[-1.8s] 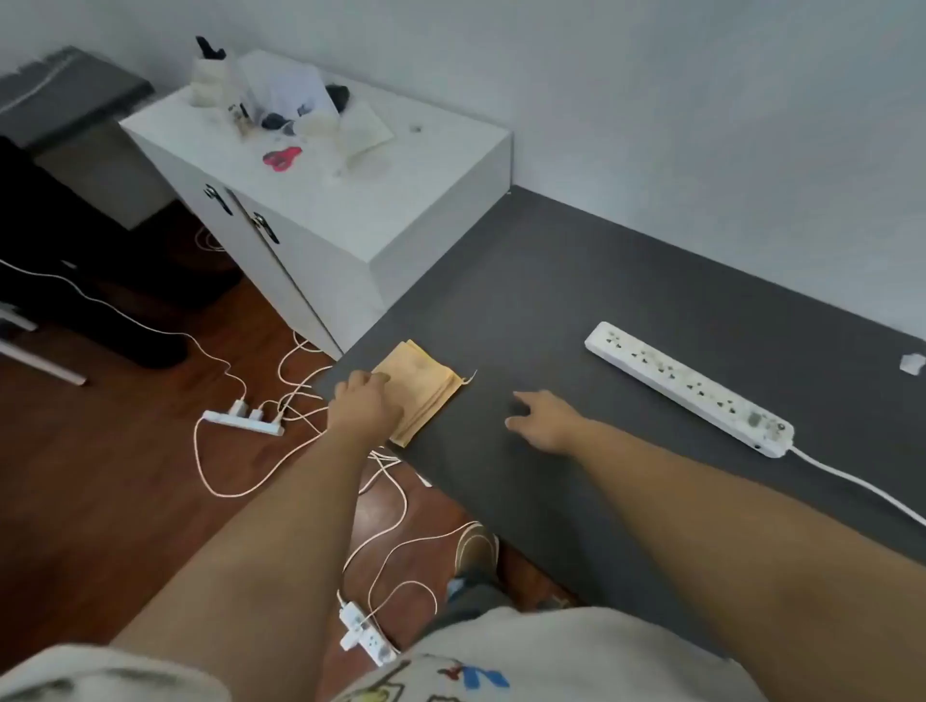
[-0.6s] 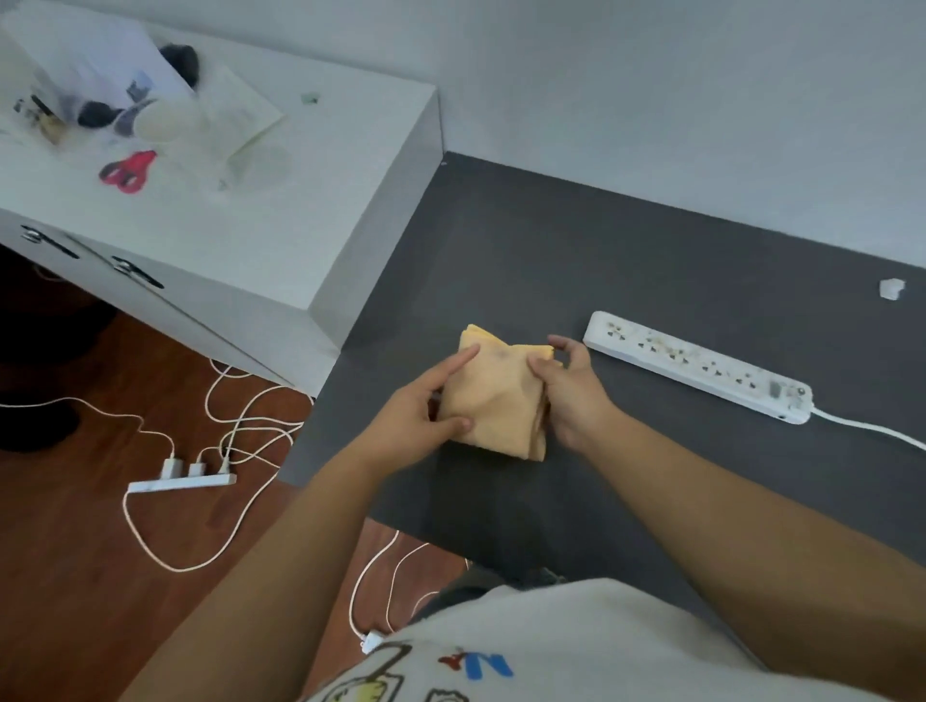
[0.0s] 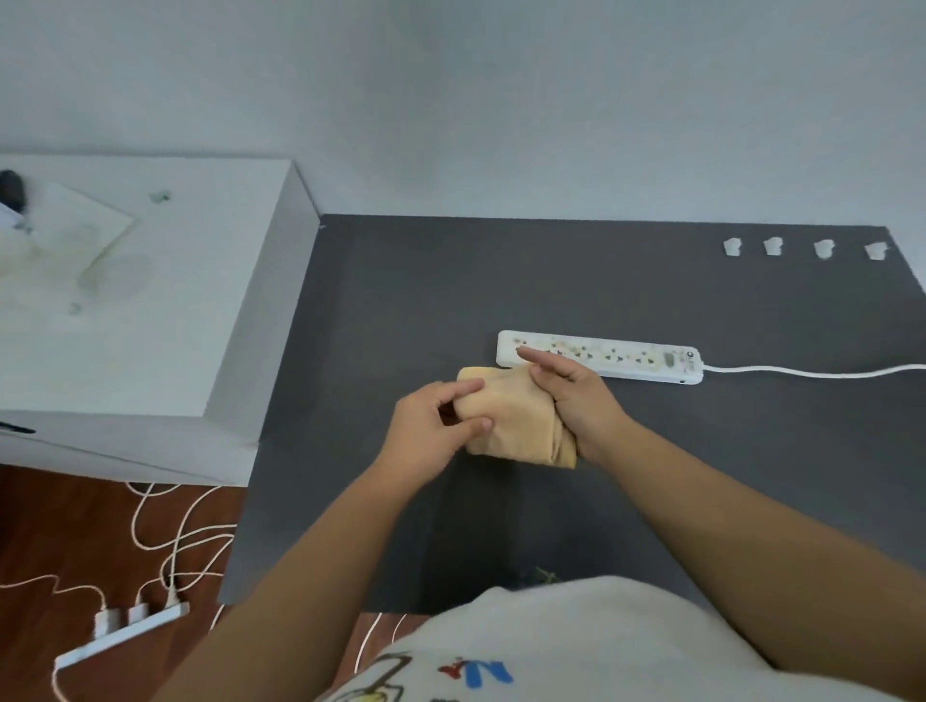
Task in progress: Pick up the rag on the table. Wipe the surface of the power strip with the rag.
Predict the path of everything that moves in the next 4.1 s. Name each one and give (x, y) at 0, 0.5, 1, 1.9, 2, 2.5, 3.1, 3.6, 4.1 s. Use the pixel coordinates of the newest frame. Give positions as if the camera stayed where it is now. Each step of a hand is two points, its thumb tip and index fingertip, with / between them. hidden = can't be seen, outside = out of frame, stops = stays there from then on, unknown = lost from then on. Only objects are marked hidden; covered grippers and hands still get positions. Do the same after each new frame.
yellow rag: (514, 417) (506, 401) (548, 369) (521, 325) (519, 327) (530, 332) (541, 352) (572, 327) (566, 324)
left hand: (489, 423)/(484, 381) (477, 379)/(481, 376) (529, 389)/(531, 389) (511, 365)/(490, 288) (511, 364)/(487, 283) (508, 365)/(501, 308) (509, 368)/(511, 323) stops
right hand: (534, 368)/(514, 355) (522, 411)/(520, 391) (534, 346)/(536, 339) (522, 325)/(518, 323) (524, 327)/(517, 325) (535, 331)/(531, 328) (550, 347)/(546, 348) (573, 328)/(584, 338) (569, 323)/(577, 332)

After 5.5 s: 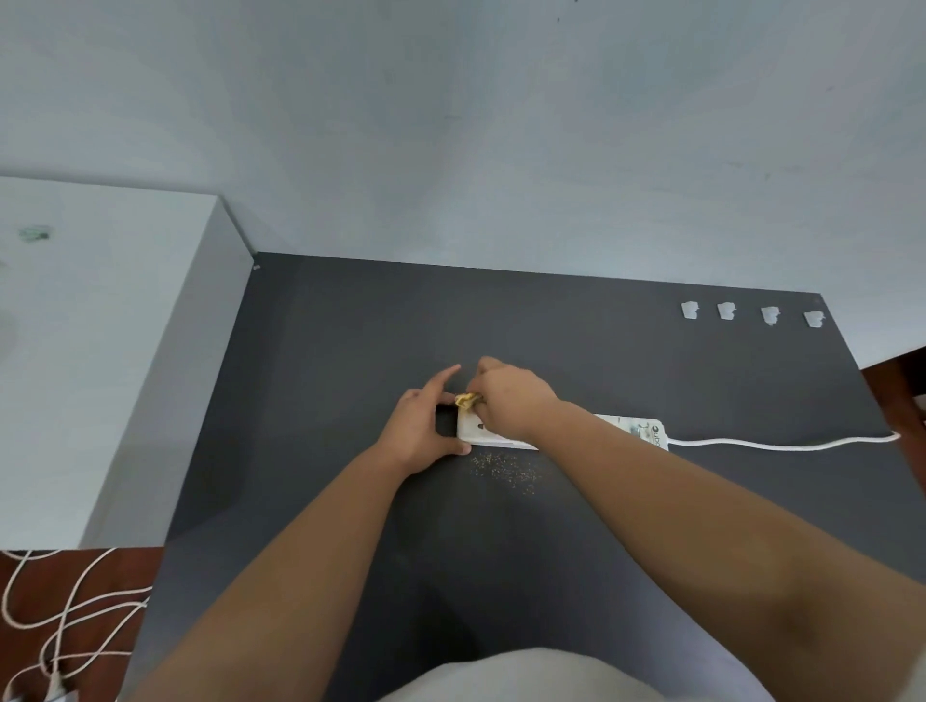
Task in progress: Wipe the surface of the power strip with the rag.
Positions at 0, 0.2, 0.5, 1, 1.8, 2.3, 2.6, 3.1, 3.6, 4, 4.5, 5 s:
yellow rag: (467, 401) (458, 426) (513, 415) (585, 400) (540, 432) (541, 403) (543, 397) (534, 409) (521, 410) (602, 400) (556, 447) (579, 440)
left hand: (468, 449)/(454, 362) (468, 449)/(455, 363) (469, 448)/(474, 390) (510, 445)/(511, 394) (523, 441)/(524, 398) (522, 446)/(518, 386) (520, 445)/(515, 383) (470, 446)/(464, 397) (469, 448)/(463, 400) (496, 445)/(490, 388) (534, 442)/(538, 405) (535, 439)/(540, 405)
right hand: (479, 401)/(479, 407) (472, 429)/(466, 424) (523, 414)/(523, 418) (580, 403)/(595, 419) (554, 427)/(547, 422) (553, 400)/(547, 398) (552, 400)/(545, 400) (544, 413)/(544, 412) (525, 411)/(531, 415) (605, 403)/(609, 414) (568, 449)/(564, 444) (588, 441)/(582, 435)

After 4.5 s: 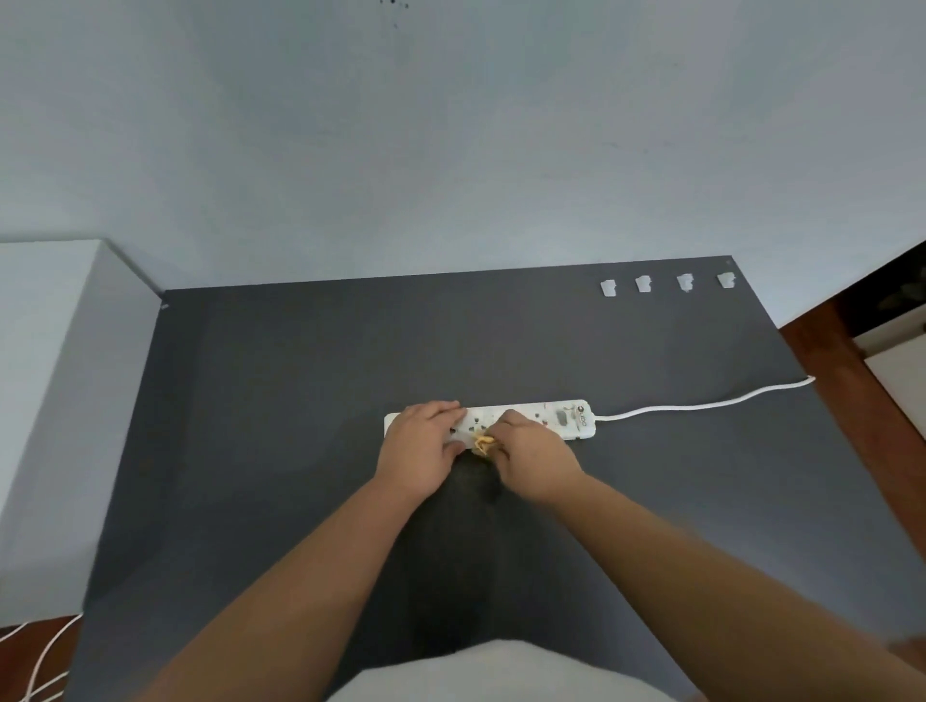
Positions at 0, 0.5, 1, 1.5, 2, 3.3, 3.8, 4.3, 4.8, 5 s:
yellow rag: (483, 443) (504, 432) (543, 408) (557, 391) (566, 395) (606, 408) (603, 413) (554, 422) (520, 439) (544, 425)
right hand: (493, 443)/(492, 439) (511, 431)/(507, 427) (545, 411)/(543, 409) (565, 394)/(560, 397) (573, 396)/(571, 402) (604, 397)/(600, 404) (602, 401)/(594, 403) (557, 427)/(554, 423) (532, 439)/(526, 435) (556, 425)/(548, 420)

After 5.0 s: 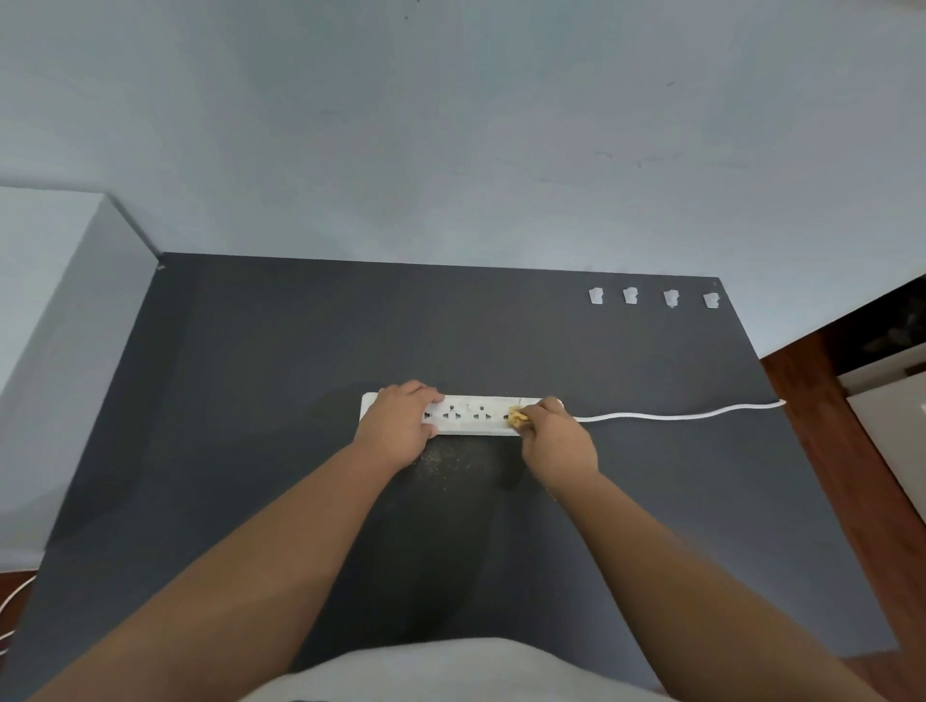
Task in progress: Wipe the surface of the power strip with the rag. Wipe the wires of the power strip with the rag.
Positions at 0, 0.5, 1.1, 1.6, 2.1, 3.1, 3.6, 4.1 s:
yellow rag: (517, 418) (478, 426) (471, 425) (574, 407) (556, 404) (582, 437) (610, 420) (668, 416)
left hand: (433, 425)/(440, 391) (433, 427)/(440, 393) (434, 426)/(439, 394) (434, 429)/(441, 395) (434, 428)/(441, 396) (564, 420)/(568, 402) (559, 428)/(562, 409) (559, 431)/(561, 414)
right hand: (527, 419)/(522, 414) (497, 434)/(482, 423) (484, 432)/(474, 421) (583, 409)/(577, 409) (558, 410)/(557, 407) (582, 418)/(580, 433) (612, 417)/(617, 428) (669, 414)/(675, 427)

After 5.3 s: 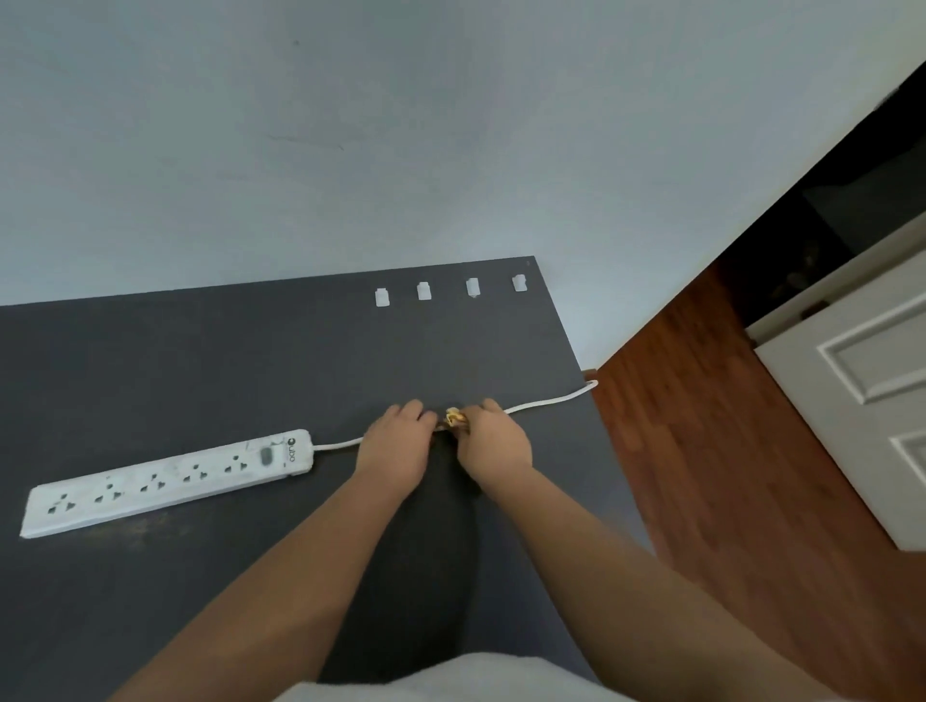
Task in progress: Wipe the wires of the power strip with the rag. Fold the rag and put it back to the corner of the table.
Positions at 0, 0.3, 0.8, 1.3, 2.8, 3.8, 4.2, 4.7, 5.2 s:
yellow rag: (454, 418) (556, 397) (526, 395) (589, 387) (444, 481) (277, 558) (169, 591) outside outside
left hand: (425, 433)/(428, 426) (422, 428)/(431, 429) (421, 426)/(431, 427) (421, 426)/(432, 426) (356, 487)/(352, 490) (240, 555)/(265, 549) (107, 633)/(100, 586) outside outside
right hand: (461, 425)/(464, 427) (563, 402)/(563, 402) (532, 403)/(532, 400) (586, 383)/(585, 388) (440, 452)/(435, 445) (271, 552)/(277, 510) (220, 532)/(218, 501) outside outside

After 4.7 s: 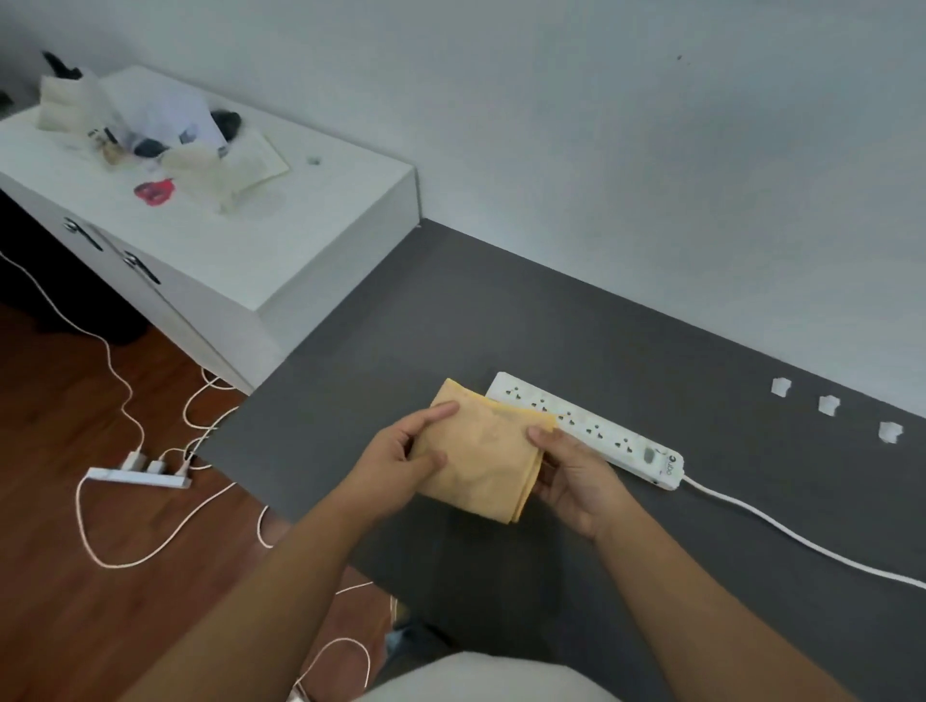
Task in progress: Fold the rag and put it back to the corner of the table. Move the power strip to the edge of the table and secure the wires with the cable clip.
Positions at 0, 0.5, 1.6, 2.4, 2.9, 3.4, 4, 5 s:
yellow rag: (483, 454) (306, 449) (306, 447) (300, 406) hidden hidden hidden hidden
white power strip with cord: (586, 430) (586, 430) (586, 430) (575, 424) (592, 399) (625, 307) (611, 296) (604, 292)
left hand: (442, 455)/(458, 407) (274, 436)/(295, 406) (318, 443)/(329, 412) (509, 411)/(529, 370) (522, 380)/(545, 346) (554, 291)/(574, 263) (550, 286)/(556, 264) (672, 349)/(680, 311)
right hand: (526, 435)/(520, 425) (356, 441)/(360, 437) (370, 453)/(365, 429) (693, 492)/(696, 463) (747, 470)/(743, 470) (753, 371)/(745, 376) (722, 345)/(712, 356) (790, 400)/(786, 403)

